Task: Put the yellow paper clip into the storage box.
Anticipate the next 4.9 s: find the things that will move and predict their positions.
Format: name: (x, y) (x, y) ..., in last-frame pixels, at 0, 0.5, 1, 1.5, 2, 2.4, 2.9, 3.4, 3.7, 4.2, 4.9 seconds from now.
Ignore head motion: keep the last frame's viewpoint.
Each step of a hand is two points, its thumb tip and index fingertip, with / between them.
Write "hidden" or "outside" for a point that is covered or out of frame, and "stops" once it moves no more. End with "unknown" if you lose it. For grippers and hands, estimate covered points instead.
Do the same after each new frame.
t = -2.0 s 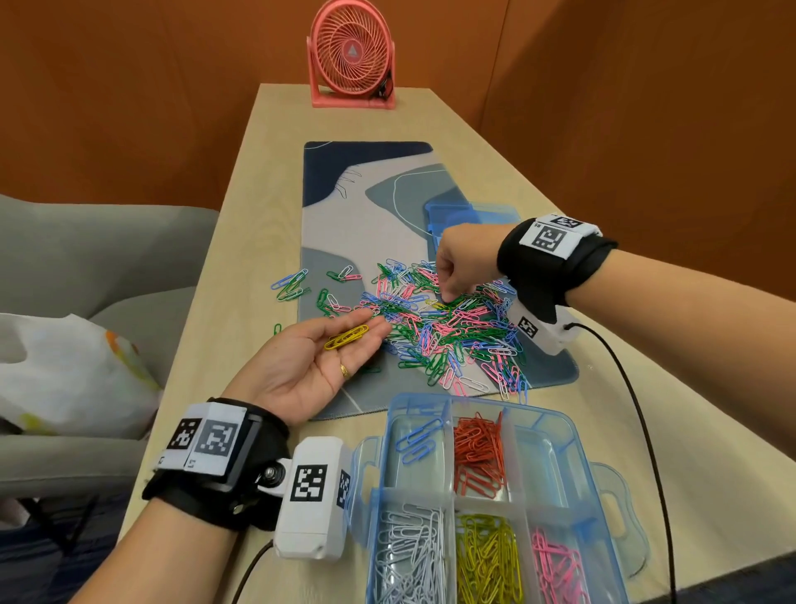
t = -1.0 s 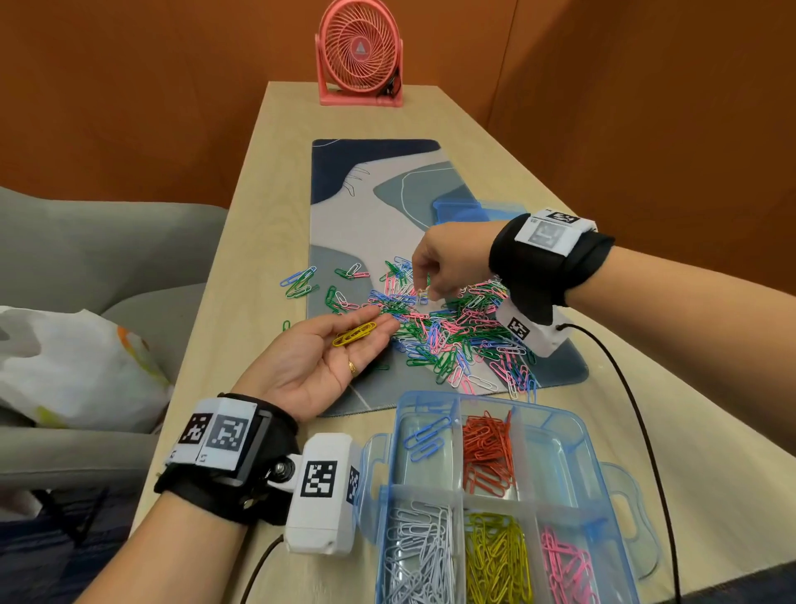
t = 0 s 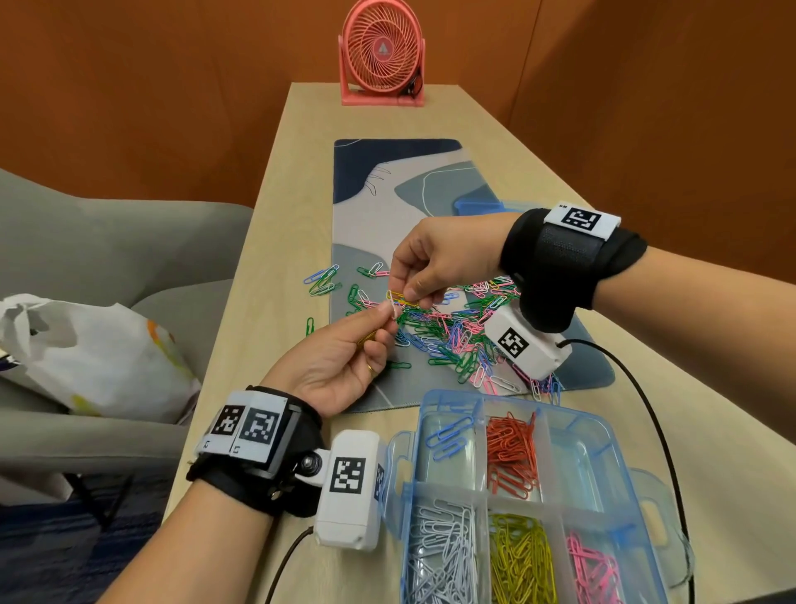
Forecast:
yellow paper clip: (400, 300) (400, 299) (400, 291) (400, 303) (398, 309) (391, 292) (398, 305) (397, 301) (401, 317) (397, 316) hidden
left hand: (389, 305)/(397, 307) (388, 306)/(391, 311) (391, 310)/(392, 312) (392, 315)/(394, 318) (388, 315)/(394, 318) (383, 307)/(390, 310) (384, 307)/(390, 309) (389, 315)/(391, 315) (385, 310)/(389, 316) (370, 299)/(398, 314) (366, 290)/(402, 312)
right hand: (406, 294)/(395, 294) (413, 293)/(410, 300) (403, 278)/(409, 283) (401, 286)/(405, 292) (404, 283)/(401, 295) (394, 305)/(399, 297) (404, 311)/(422, 307) (402, 281)/(406, 287) (405, 294)/(406, 303) (393, 294)/(395, 300) (482, 267)/(474, 281)

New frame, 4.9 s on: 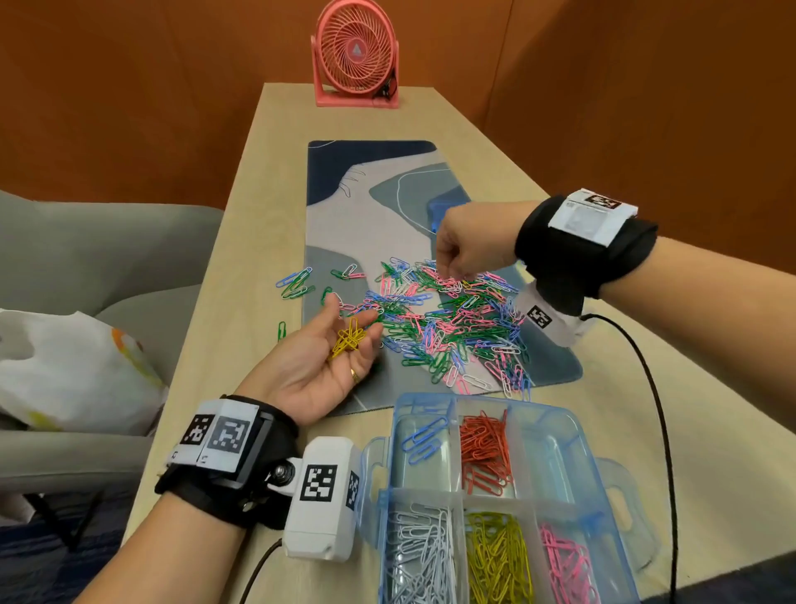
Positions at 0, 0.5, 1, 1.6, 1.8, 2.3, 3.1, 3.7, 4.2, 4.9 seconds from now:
left hand: (339, 292)/(375, 313) (352, 307)/(370, 313) (350, 306)/(368, 313) (351, 305)/(367, 313) (350, 306)/(368, 313) (350, 306)/(369, 313) (347, 306)/(381, 313) (354, 311)/(374, 314) stops
right hand: (455, 268)/(447, 281) (466, 271)/(473, 278) (475, 274)/(466, 271) (458, 285)/(463, 292) (448, 300)/(461, 295) (421, 278)/(436, 289) (408, 265)/(404, 278) (462, 270)/(462, 265) (464, 265)/(457, 270) (465, 262)/(464, 272)

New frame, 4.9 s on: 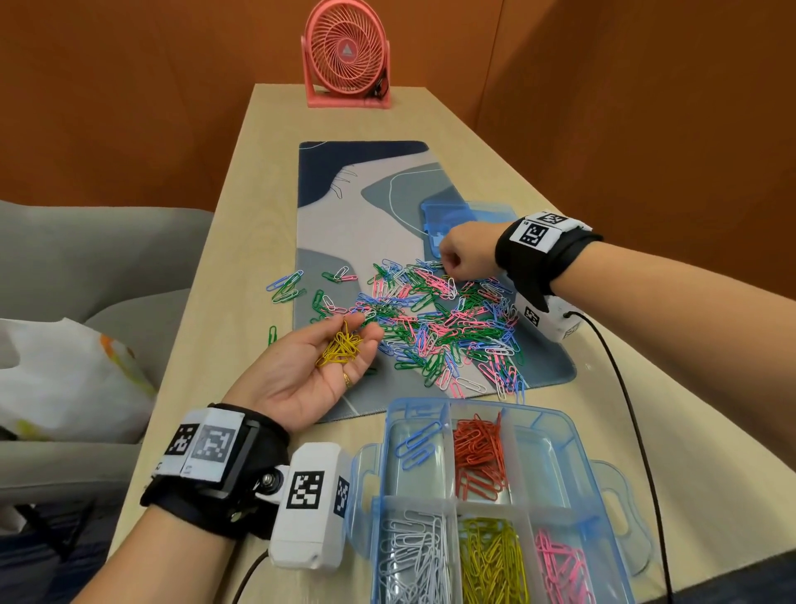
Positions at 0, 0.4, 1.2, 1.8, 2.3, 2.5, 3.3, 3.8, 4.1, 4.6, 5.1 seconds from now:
right hand: (457, 263)/(455, 273) (502, 265)/(488, 288) (471, 284)/(486, 282) (465, 290)/(474, 291) (479, 273)/(473, 276) (477, 280)/(470, 279) (483, 287)/(469, 285) (486, 276)/(475, 295) (473, 314)/(472, 311) (473, 301)/(472, 303) (360, 322)/(344, 325)

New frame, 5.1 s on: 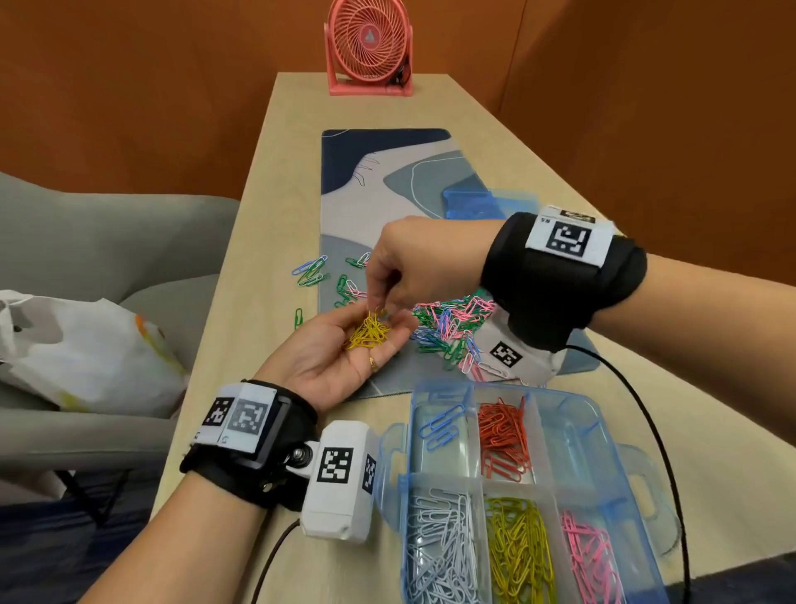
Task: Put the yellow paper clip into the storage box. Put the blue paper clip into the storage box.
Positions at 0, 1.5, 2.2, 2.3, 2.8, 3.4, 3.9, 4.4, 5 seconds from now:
bunch of yellow paper clips: (368, 333) (517, 494) (504, 511) stops
clear blue compartment storage box: (517, 492) (521, 509) (501, 467) (503, 460) stops
blue paper clip: hidden hidden hidden hidden hidden hidden (366, 293) (373, 293) (377, 305)
left hand: (375, 303)/(401, 302) (556, 471)/(566, 481) (503, 352)/(490, 365) (443, 301)/(449, 319) (339, 282)/(353, 285) (342, 280)/(357, 288) (363, 297)/(404, 307) (366, 295)/(383, 298) (369, 304)/(367, 304)
right hand: (384, 305)/(369, 307) (586, 389)/(567, 402) (559, 358)/(558, 375) (558, 336)/(559, 355) (463, 307)/(447, 309) (441, 302)/(455, 298) (371, 302)/(380, 306) (384, 290)/(385, 295) (370, 281)/(376, 288)

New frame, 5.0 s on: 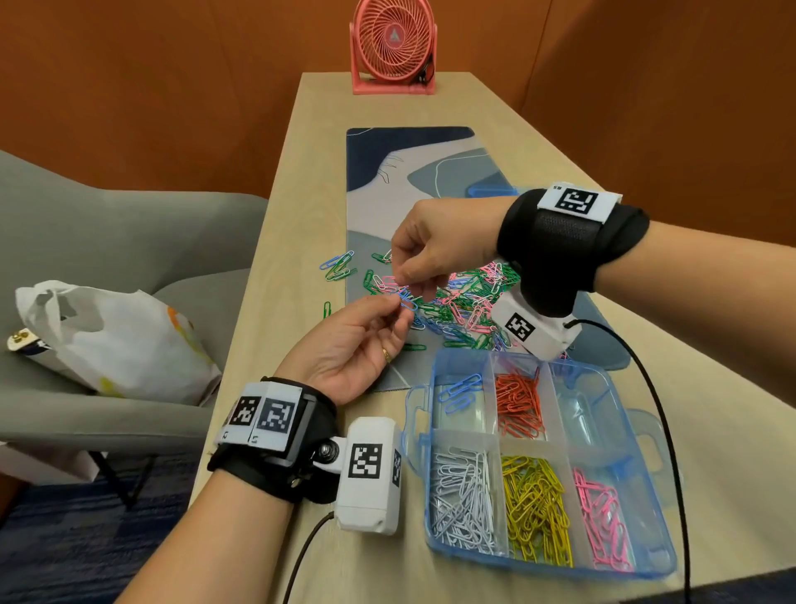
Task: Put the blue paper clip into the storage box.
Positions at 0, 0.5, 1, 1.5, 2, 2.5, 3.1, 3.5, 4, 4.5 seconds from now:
left hand: (398, 297)/(396, 298) (386, 304)/(390, 293) (371, 294)/(382, 290) (372, 288)/(390, 289) (368, 293)/(400, 294) (364, 287)/(392, 290) (357, 286)/(387, 289) (353, 284)/(383, 286) stops
right hand: (399, 275)/(405, 282) (449, 294)/(442, 298) (438, 312)/(442, 313) (447, 311)/(443, 311) (415, 290)/(413, 294) (424, 296)/(419, 291) (419, 295)/(406, 310) (422, 312)/(405, 313) (429, 290)/(433, 296) (415, 305)/(427, 304)

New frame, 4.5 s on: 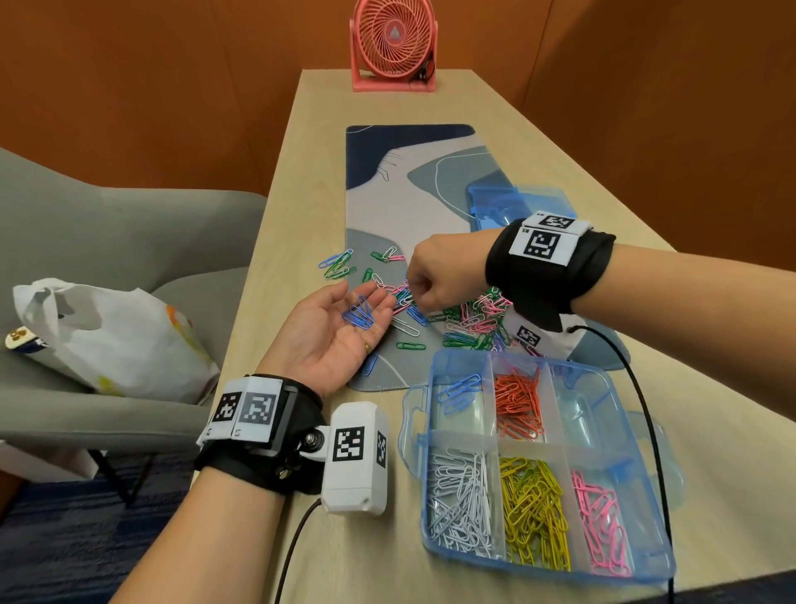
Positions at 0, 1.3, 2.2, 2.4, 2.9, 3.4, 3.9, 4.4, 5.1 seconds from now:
bunch of blue paper clips: (358, 315) (369, 320) (370, 320) (370, 320) (371, 321) (348, 312) (347, 312) (353, 312) (313, 307)
left hand: (352, 281)/(380, 283) (363, 288)/(397, 293) (368, 288)/(394, 289) (367, 286)/(395, 289) (367, 286)/(393, 288) (344, 280)/(366, 278) (343, 279)/(366, 277) (335, 274)/(376, 273) (305, 277)/(330, 274)
right hand: (414, 304)/(427, 303) (392, 294)/(384, 293) (464, 336)/(464, 329) (464, 340)/(459, 334) (456, 334)/(461, 327) (431, 283)/(409, 289) (403, 286)/(400, 283) (359, 289)/(352, 281) (377, 350)/(362, 348)

